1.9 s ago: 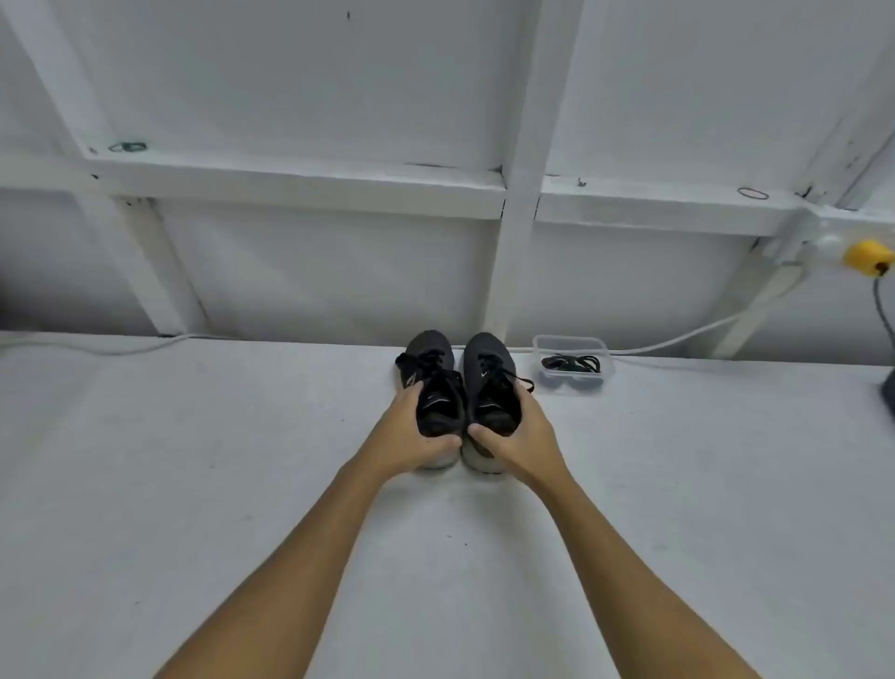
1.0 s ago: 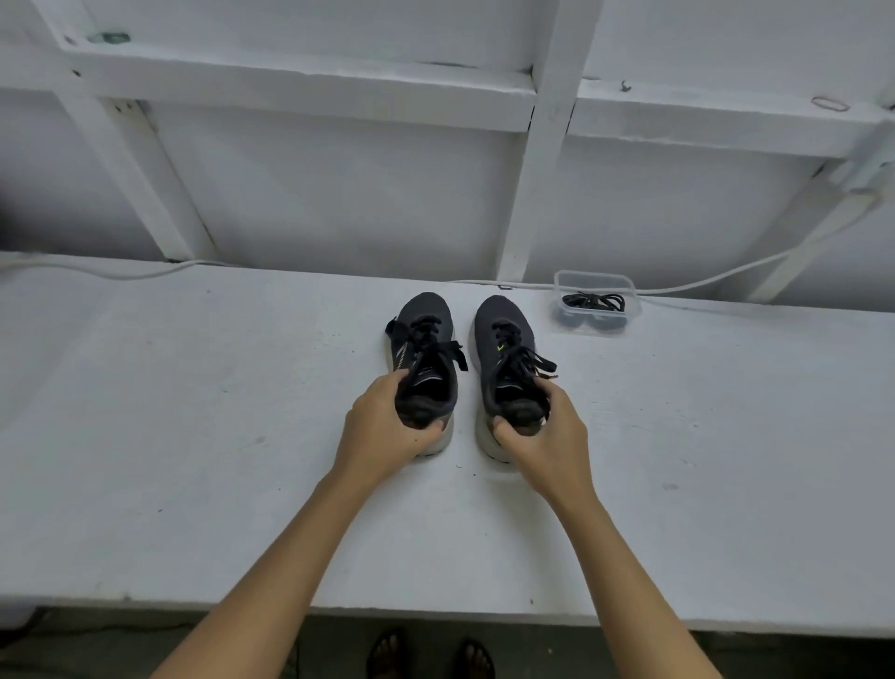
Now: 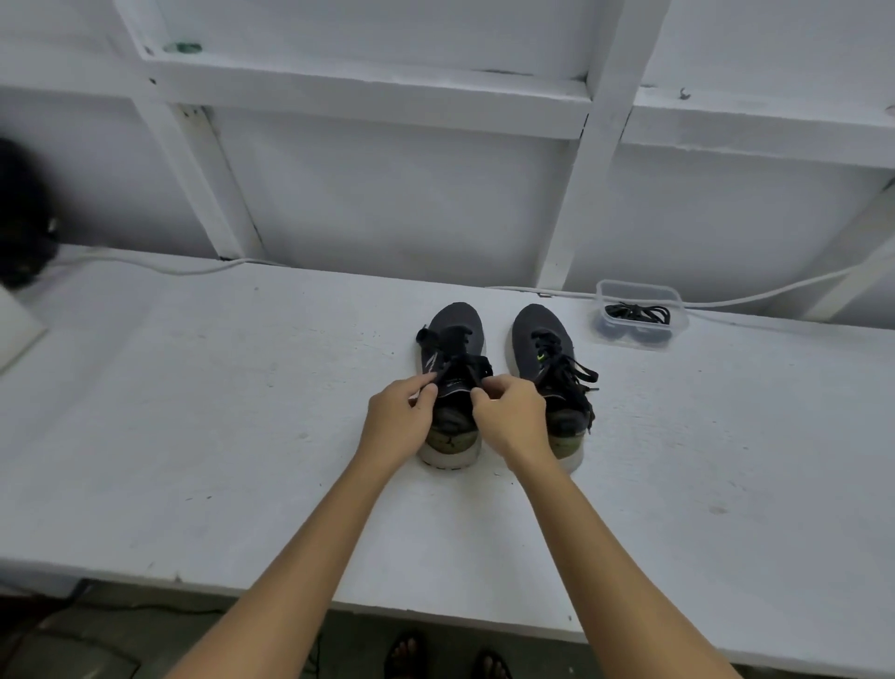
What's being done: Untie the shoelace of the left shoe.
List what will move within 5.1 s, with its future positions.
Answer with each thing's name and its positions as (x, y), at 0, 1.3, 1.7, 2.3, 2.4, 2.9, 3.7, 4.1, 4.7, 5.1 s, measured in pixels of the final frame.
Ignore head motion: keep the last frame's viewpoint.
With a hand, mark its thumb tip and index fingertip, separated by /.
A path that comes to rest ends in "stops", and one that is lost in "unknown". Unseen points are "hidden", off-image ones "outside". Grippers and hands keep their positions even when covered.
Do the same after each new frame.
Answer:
black sneaker with white logo: (452, 385) (412, 381) stops
black shoelace: (453, 358) (409, 352) (405, 346) (405, 341) (405, 342) (409, 345) (408, 324) (411, 316) (414, 336) (412, 337)
left hand: (428, 383)/(433, 369) (378, 337)/(387, 335) (335, 322)/(332, 305) (340, 288)/(348, 288) (339, 298)/(339, 291) (411, 380)/(400, 358) (349, 328)/(357, 333) (306, 277)/(304, 256) (368, 356)/(350, 329) (400, 357)/(405, 364)
right hand: (481, 388)/(482, 385) (436, 369)/(431, 373) (439, 368)/(435, 379) (439, 368)/(434, 377) (437, 369)/(434, 377) (437, 370)/(452, 363) (466, 325)/(458, 330) (518, 282)/(521, 255) (475, 327)/(477, 322) (432, 365)/(425, 360)

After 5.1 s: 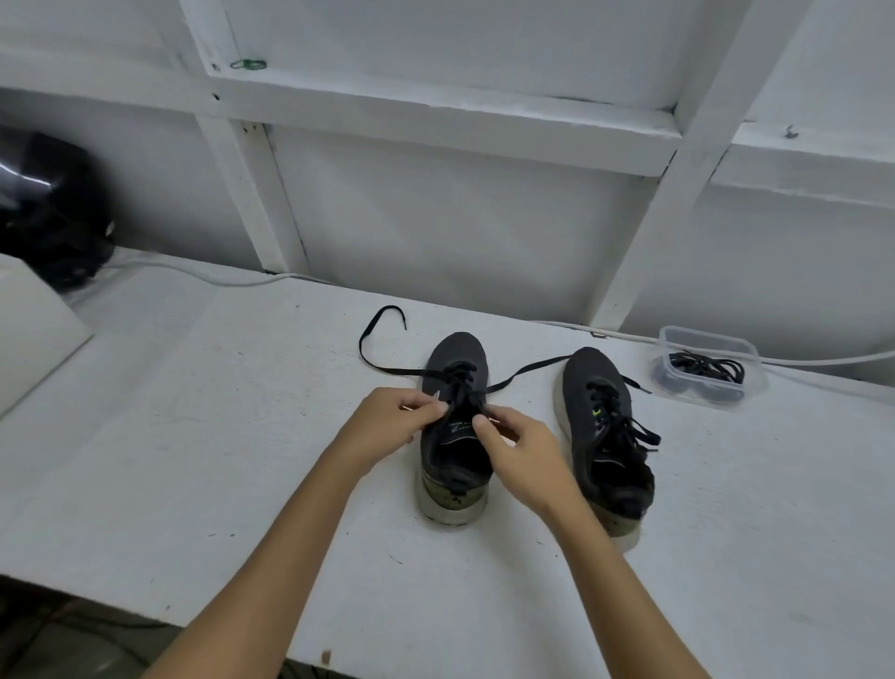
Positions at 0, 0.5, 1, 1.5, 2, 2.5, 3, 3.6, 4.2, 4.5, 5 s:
left hand: (444, 402)/(448, 409) (442, 403)/(450, 405) (420, 386)/(428, 393) (426, 384)/(436, 389) (423, 379)/(431, 385) (412, 383)/(422, 387) (418, 376)/(427, 392) (454, 407)/(458, 406) (449, 406)/(457, 404) (410, 372)/(416, 381) (394, 357)/(401, 360)
right hand: (479, 417)/(470, 408) (483, 420)/(465, 404) (442, 440)/(459, 406) (456, 442)/(479, 403) (457, 430)/(485, 408) (456, 430)/(487, 409) (456, 428)/(488, 409) (456, 430)/(487, 412) stops

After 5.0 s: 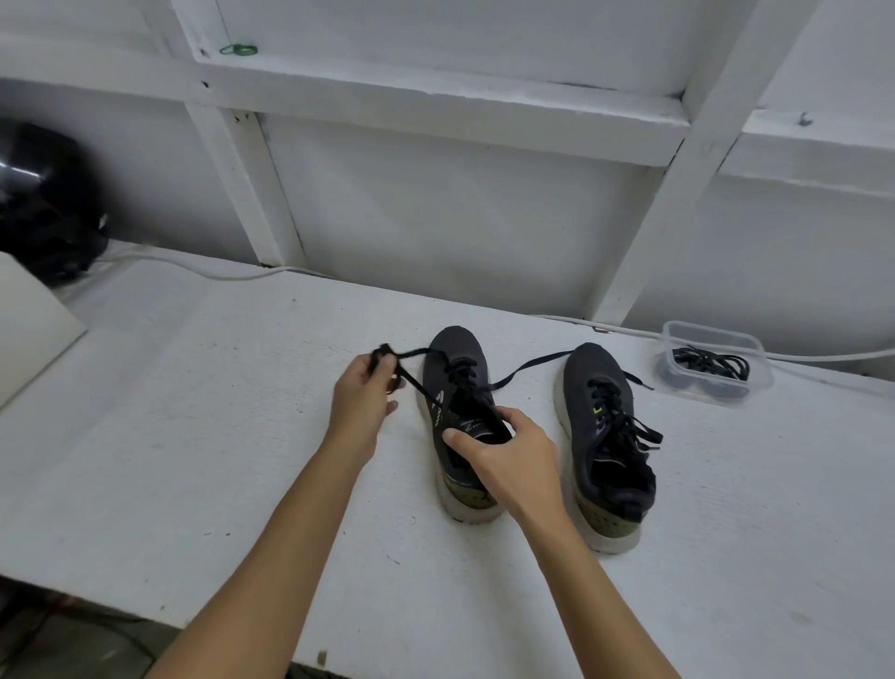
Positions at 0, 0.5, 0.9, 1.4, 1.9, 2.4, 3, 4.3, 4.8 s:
black shoelace: (445, 375) (452, 380) (447, 377) (450, 376) (452, 375) (448, 376) (454, 373) (467, 370) (469, 371)
left hand: (391, 355)/(398, 357) (434, 390)/(441, 397) (423, 390)/(404, 394) (451, 395)/(456, 403) (443, 395)/(449, 399) (439, 400)/(431, 408) (478, 435)/(470, 405) (474, 432)/(461, 398) (476, 433)/(459, 395)
right hand: (448, 430)/(479, 409) (448, 427)/(477, 406) (472, 420)/(472, 411) (468, 406)/(466, 414) (461, 402)/(461, 412) (505, 416)/(493, 429) (477, 394)/(473, 403) (503, 355)/(499, 368) (524, 344)/(517, 357)

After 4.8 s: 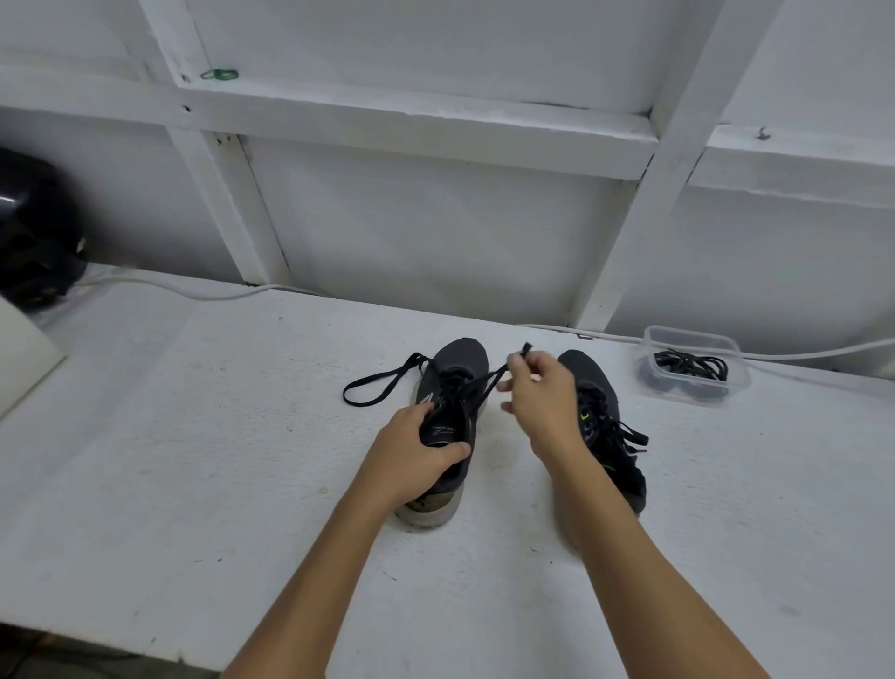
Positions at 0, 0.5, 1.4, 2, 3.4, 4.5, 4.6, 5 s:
black sneaker with white logo: (446, 430) (446, 430) (446, 430) (446, 430) (464, 430) stops
left hand: (468, 444)/(449, 407) (467, 444)/(444, 405) (467, 439)/(449, 403) (453, 412)/(457, 417) (454, 405)/(452, 402) (433, 401)/(452, 397) (446, 409)/(459, 403) (434, 388)/(438, 397)
right hand: (511, 354)/(505, 367) (519, 350)/(512, 362) (466, 408)/(461, 417) (470, 416)/(461, 418) (486, 415)/(478, 396) (447, 424)/(460, 399) (445, 422)/(454, 394) (449, 424)/(463, 401)

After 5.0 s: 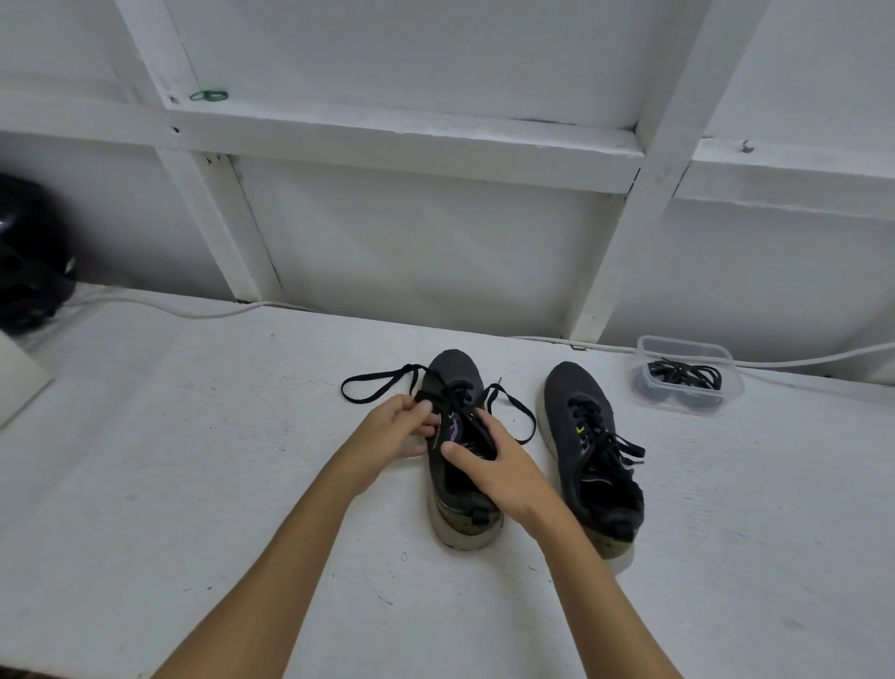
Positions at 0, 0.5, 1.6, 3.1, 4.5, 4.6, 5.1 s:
black shoelace: (449, 398) (445, 395) (444, 396) (440, 395) (431, 388) stops
left hand: (428, 404)/(432, 413) (438, 406)/(443, 411) (453, 417)/(455, 421) (460, 434)/(437, 396) (441, 419)/(444, 410) (443, 419)/(446, 412) (436, 413)/(438, 417)
right hand: (443, 442)/(456, 418) (445, 444)/(460, 425) (445, 442)/(452, 418) (458, 436)/(466, 412) (465, 427)/(469, 410) (466, 431)/(467, 413) (458, 421)/(457, 421)

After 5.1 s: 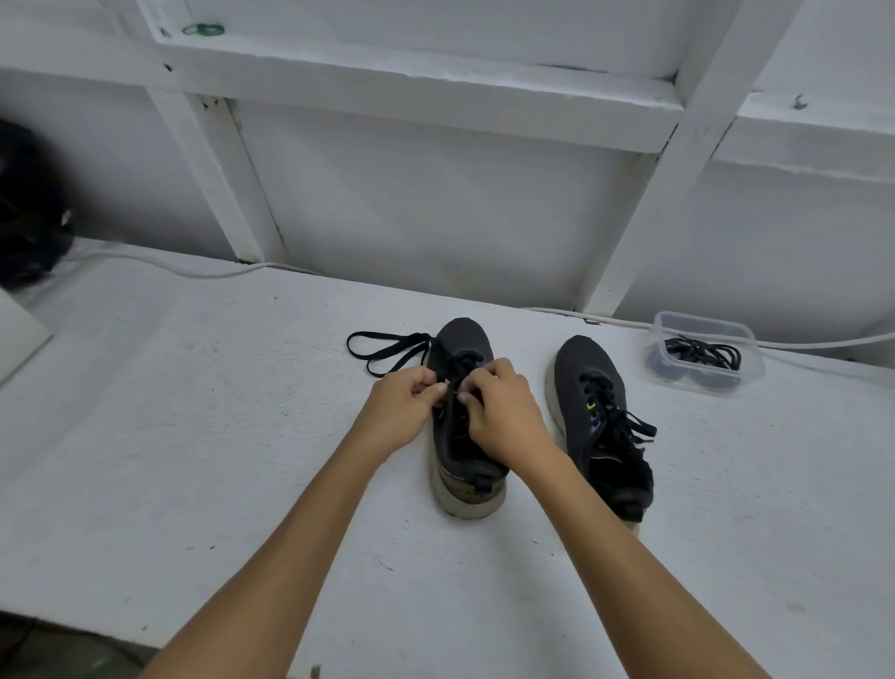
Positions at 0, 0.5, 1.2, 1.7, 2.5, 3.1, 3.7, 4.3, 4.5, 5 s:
black sneaker with white logo: (464, 417) (466, 416) (465, 416) (467, 418) (444, 416) stops
left hand: (443, 384)/(444, 388) (450, 383)/(449, 383) (447, 383)/(445, 385) (431, 383)/(402, 357) (472, 424)/(460, 392) (467, 419)/(447, 373) (468, 417)/(451, 374) (467, 418)/(449, 373) (466, 417)/(452, 376) (465, 417)/(444, 370)
right hand: (465, 392)/(464, 392) (468, 396)/(470, 396) (464, 392)/(459, 403) (506, 387)/(494, 395) (469, 380)/(467, 393) (486, 357)/(478, 365) (479, 357)/(475, 369) (470, 366)/(469, 385) (469, 372)/(468, 384) (466, 375)/(467, 386)

